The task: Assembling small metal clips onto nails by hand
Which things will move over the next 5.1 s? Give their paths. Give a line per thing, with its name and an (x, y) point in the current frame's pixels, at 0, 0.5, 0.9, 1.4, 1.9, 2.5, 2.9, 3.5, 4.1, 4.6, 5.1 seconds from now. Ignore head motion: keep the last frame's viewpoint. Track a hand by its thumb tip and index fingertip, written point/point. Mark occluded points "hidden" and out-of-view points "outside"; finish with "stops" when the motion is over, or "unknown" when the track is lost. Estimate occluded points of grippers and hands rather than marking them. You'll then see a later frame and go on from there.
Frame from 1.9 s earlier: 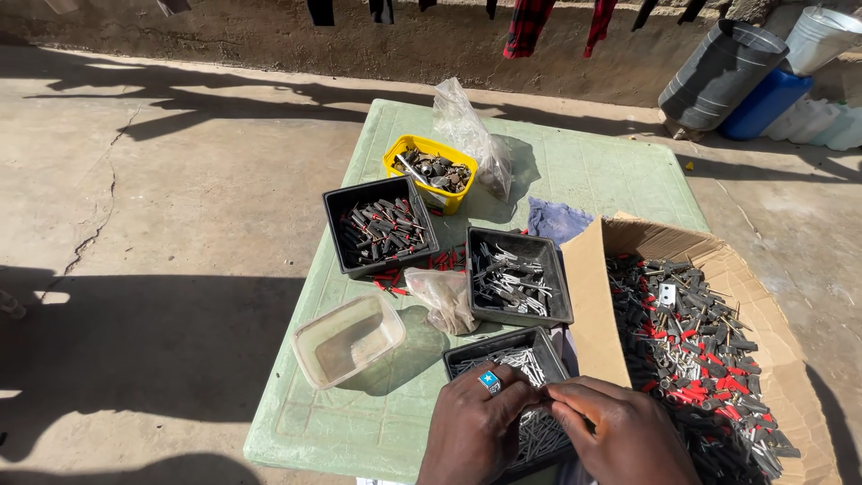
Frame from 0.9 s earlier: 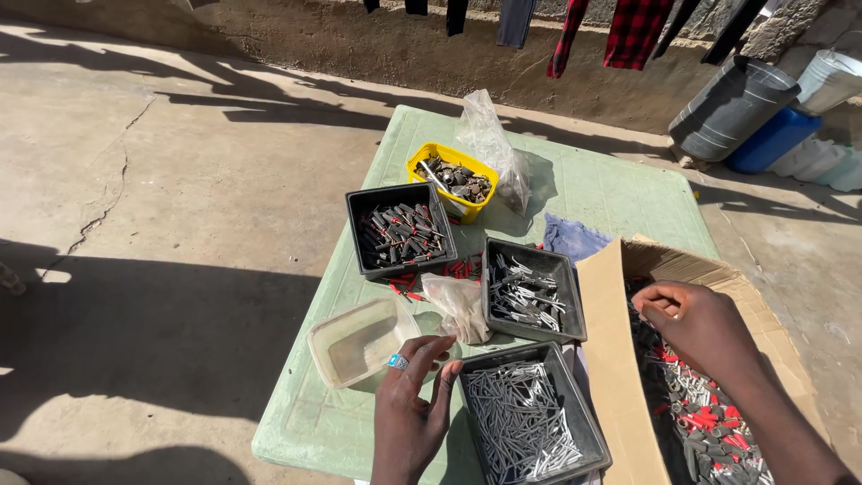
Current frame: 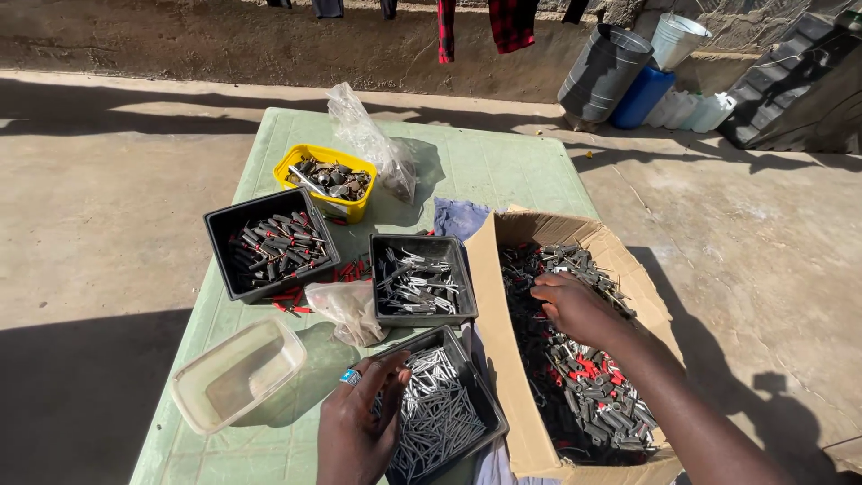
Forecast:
black clip sleeve: hidden hidden (380, 364) (340, 360) (342, 359) (344, 356) (347, 360) hidden hidden hidden hidden
bunch of silver nails: hidden hidden hidden (423, 423) (449, 385) (438, 419) (548, 331) hidden hidden hidden hidden
left hand: (406, 378)/(408, 359) (394, 368)/(395, 350) (383, 363)/(386, 361) (348, 353)/(355, 361) (353, 354)/(359, 358) (357, 350)/(364, 356) (359, 357)/(365, 362) stops
right hand: (548, 306)/(530, 294) (565, 314)/(557, 293) (407, 406)/(425, 354) (428, 429)/(421, 390) (439, 390)/(437, 365) (422, 454)/(430, 387) (542, 343)/(546, 314) (592, 433)/(545, 347) (585, 421)/(548, 333) (586, 424)/(545, 337) (590, 407)/(540, 339)

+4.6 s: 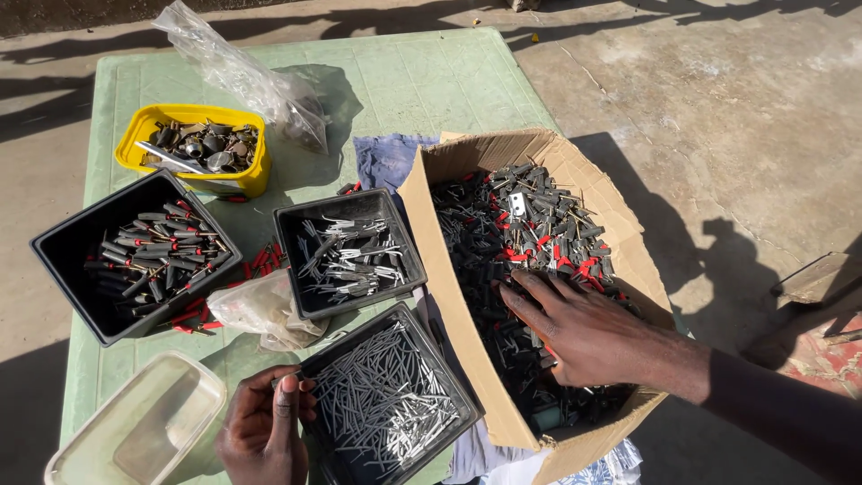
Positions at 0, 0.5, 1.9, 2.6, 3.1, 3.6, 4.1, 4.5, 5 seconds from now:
black clip sleeve: hidden hidden hidden hidden hidden (346, 395) (378, 428) (393, 406) (371, 388)
thin silver nail: hidden hidden hidden hidden hidden (454, 350) (403, 427) (425, 408) (409, 378)
left hand: (286, 376)/(291, 370) (285, 378)/(294, 375) (289, 381)/(298, 376) (289, 380)/(299, 374) (295, 380)/(303, 373) (333, 401)/(351, 362) (363, 434)/(387, 389) (378, 413)/(392, 388) (355, 394)/(370, 369)
right hand: (561, 368)/(503, 289) (563, 352)/(498, 293) (543, 244)/(521, 172) (536, 318)/(542, 251) (534, 249)/(536, 238) (497, 368)/(474, 355) (426, 428)/(406, 416) (447, 410)/(434, 406) (485, 206)/(489, 202)

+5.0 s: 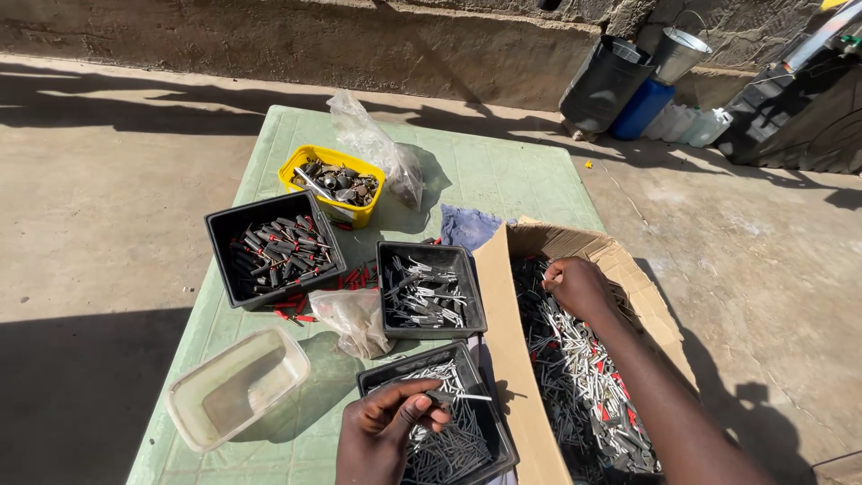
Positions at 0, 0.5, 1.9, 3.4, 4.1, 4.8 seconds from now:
black clip sleeve: (439, 397) (445, 383) (432, 373) (452, 389) (457, 388) (448, 382)
thin silver nail: (473, 397) (481, 378) (463, 357) (483, 380) (484, 378) (474, 371)
thin silver nail: hidden (525, 374) (575, 322) (485, 390) (482, 387) (472, 382)
left hand: (427, 397)/(439, 382) (431, 385)/(445, 368) (417, 383)/(429, 360) (436, 392)/(454, 378) (439, 390)/(463, 378) (433, 386)/(452, 371)
right hand: (543, 284)/(546, 283) (550, 361)/(556, 346) (576, 335)/(569, 330) (507, 400)/(496, 390) (515, 389)/(492, 384) (513, 385)/(483, 380)

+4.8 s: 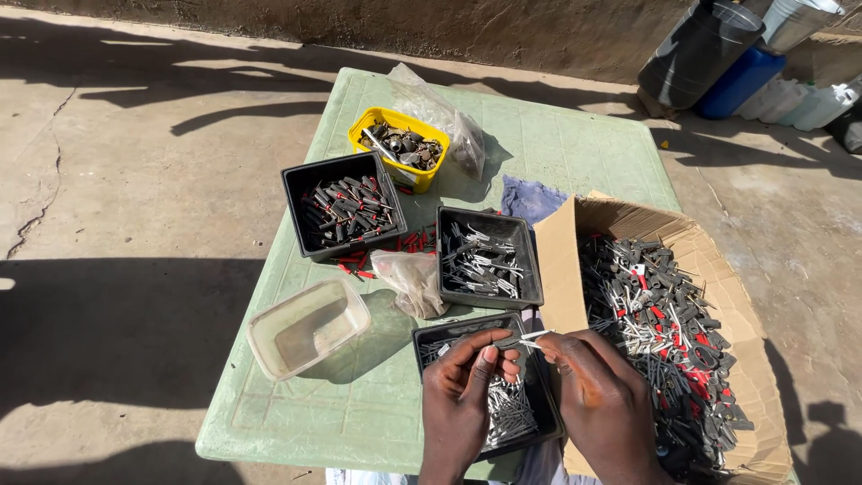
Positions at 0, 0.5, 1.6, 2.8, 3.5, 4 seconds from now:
black clip sleeve: (508, 342) (502, 344) (504, 351) (473, 339) (470, 335) (481, 338)
thin silver nail: (535, 334) (534, 337) (536, 346) (499, 323) (497, 321) (506, 324)
thin silver nail: (532, 345) (531, 345) (534, 354) (501, 331) (498, 328) (507, 331)
left hand: (493, 344)/(511, 333) (495, 341)/(515, 338) (503, 352)/(509, 341) (466, 346)/(464, 333) (462, 345)/(461, 330) (474, 346)/(473, 333)
right hand: (574, 354)/(543, 345) (569, 347)/(542, 341) (555, 356)/(550, 330) (642, 327)/(635, 318) (634, 363)/(626, 327) (634, 360)/(634, 361)

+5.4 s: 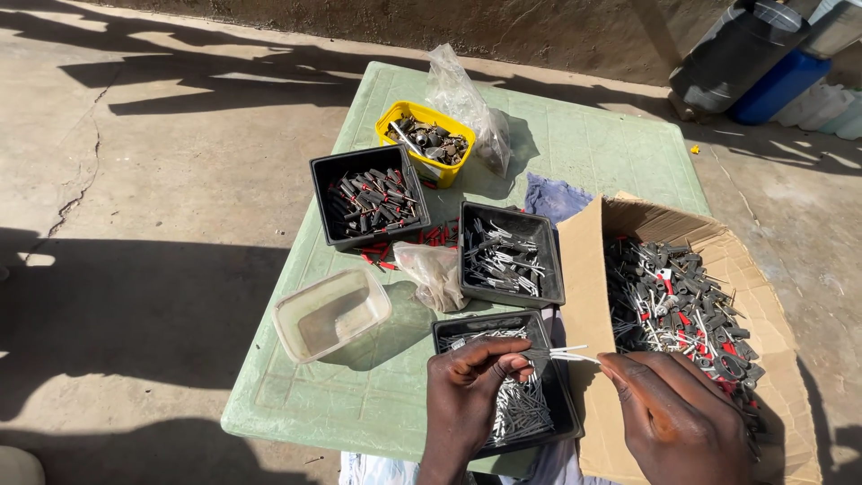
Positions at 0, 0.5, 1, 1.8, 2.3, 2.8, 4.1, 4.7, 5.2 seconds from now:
black clip sleeve: (536, 354) (542, 362) (541, 359) (562, 356) (560, 356) (541, 351) (539, 349) (546, 349) (555, 356)
thin silver nail: (568, 349) (575, 358) (572, 354) (584, 338) (577, 346) (556, 342) (561, 336) (568, 341) (577, 349)
thin metal pin: (585, 358) (572, 370) (566, 365) hidden hidden hidden (606, 351) (587, 355) (586, 359)
left hand: (521, 355)/(529, 344) (528, 362)/(536, 349) (528, 361)/(535, 349) (548, 366)/(553, 349) (552, 367)/(554, 349) (534, 364)/(536, 345) (529, 355)/(537, 345) (533, 361)/(542, 345) (542, 367)/(551, 352)
right hand: (615, 361)/(603, 358) (603, 372)/(597, 369) (598, 368)/(581, 361) (577, 348)/(584, 344) (589, 340)/(583, 338) (567, 337)/(563, 338) (632, 360)/(622, 361) (623, 353)/(611, 359) (611, 357)/(607, 361)

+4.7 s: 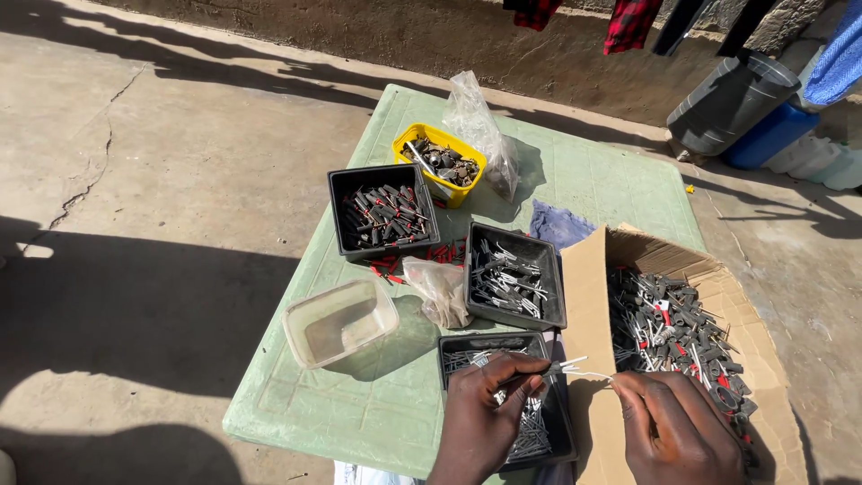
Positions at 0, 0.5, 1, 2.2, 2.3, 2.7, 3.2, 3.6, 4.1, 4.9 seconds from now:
black clip sleeve: (552, 368) (561, 375) (562, 374) (569, 371) (569, 370) (567, 370) (568, 371) (560, 369) (555, 370) (554, 376)
thin silver nail: (571, 369) (578, 376) hidden (590, 368) (590, 365) (588, 366) (589, 367) (580, 365) (574, 363) (572, 370)
thin metal pin: (593, 375) (590, 380) (573, 384) hidden hidden hidden hidden hidden hidden hidden
left hand: (539, 379)/(548, 364) (548, 385)/(558, 371) (540, 392)/(557, 369) (557, 379)/(564, 367) (558, 379)/(562, 365) (557, 382)/(561, 366) (556, 382)/(560, 369) (551, 377)/(555, 364) stops
right hand: (628, 375)/(616, 381) (615, 380)/(610, 383) (586, 389)/(581, 389) (612, 357)/(611, 361) (613, 357)/(611, 360) (607, 354)/(605, 345) (611, 364)/(607, 351) (597, 352)/(596, 347) (592, 356)/(579, 349) (584, 367)/(582, 359)

